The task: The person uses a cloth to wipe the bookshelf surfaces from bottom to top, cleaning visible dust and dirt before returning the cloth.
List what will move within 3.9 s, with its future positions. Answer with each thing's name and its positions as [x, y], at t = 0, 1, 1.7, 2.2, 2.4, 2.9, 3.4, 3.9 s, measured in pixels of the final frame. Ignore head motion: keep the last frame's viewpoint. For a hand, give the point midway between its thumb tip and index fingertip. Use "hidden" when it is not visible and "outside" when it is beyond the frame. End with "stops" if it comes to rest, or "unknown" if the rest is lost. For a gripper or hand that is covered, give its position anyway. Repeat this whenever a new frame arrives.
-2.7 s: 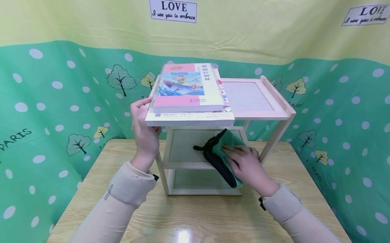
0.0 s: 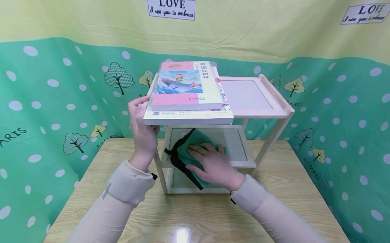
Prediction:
green cloth with black trim: [191, 157] [179, 156] [179, 158] [180, 159] [182, 159] [185, 159] [191, 160] [197, 160]
right hand: [184, 159] [166, 160] [170, 162] [174, 164] [175, 165] [179, 166] [185, 166] [191, 166]

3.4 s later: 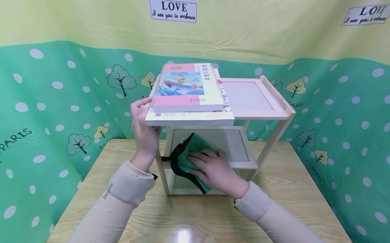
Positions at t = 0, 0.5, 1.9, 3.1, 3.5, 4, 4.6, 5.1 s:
green cloth with black trim: [192, 161] [199, 161] [233, 162] [290, 138] [288, 108] [257, 86] [250, 100] [249, 96]
right hand: [186, 166] [192, 167] [233, 164] [292, 128] [301, 94] [259, 76] [235, 93] [232, 90]

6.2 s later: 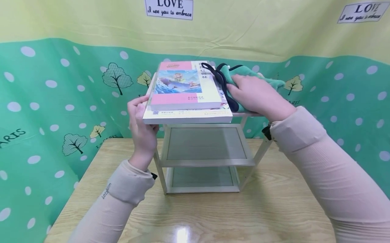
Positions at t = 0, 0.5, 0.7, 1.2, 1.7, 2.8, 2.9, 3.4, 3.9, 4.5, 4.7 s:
green cloth with black trim: [242, 83] [241, 82] [241, 82] [242, 83] [243, 84] [243, 86] [243, 85] [242, 86] [239, 91] [240, 94] [240, 95]
right hand: [226, 82] [226, 76] [226, 76] [226, 79] [231, 90] [239, 91] [240, 91] [243, 90] [250, 91] [253, 95] [255, 97]

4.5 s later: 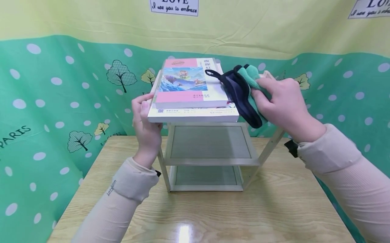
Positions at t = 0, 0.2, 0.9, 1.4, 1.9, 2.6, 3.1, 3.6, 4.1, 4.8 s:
green cloth with black trim: [247, 92] [248, 93] [248, 91] [248, 86] [241, 79] [239, 77] [238, 77] [239, 79] [242, 81] [245, 84]
left hand: [146, 99] [147, 98] [147, 99] [146, 98] [147, 98] [147, 99] [146, 99] [146, 98] [146, 94] [147, 88]
right hand: [261, 93] [263, 95] [253, 95] [243, 90] [237, 82] [236, 76] [235, 75] [235, 77] [237, 82] [244, 88]

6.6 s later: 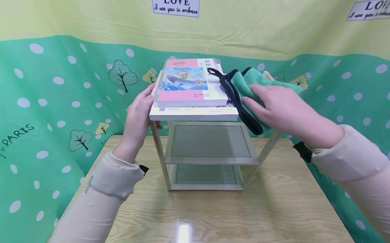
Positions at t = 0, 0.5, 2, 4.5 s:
green cloth with black trim: [254, 95] [256, 97] [253, 95] [321, 106]
right hand: [248, 102] [252, 106] [269, 91] [324, 109]

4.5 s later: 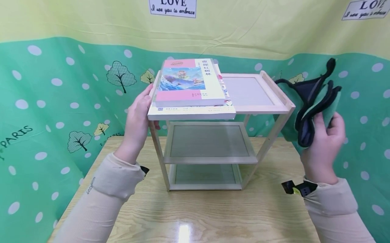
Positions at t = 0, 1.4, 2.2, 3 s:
green cloth with black trim: [317, 105] [281, 117] [275, 123] [261, 135]
right hand: [320, 107] [292, 108] [285, 116] [275, 132]

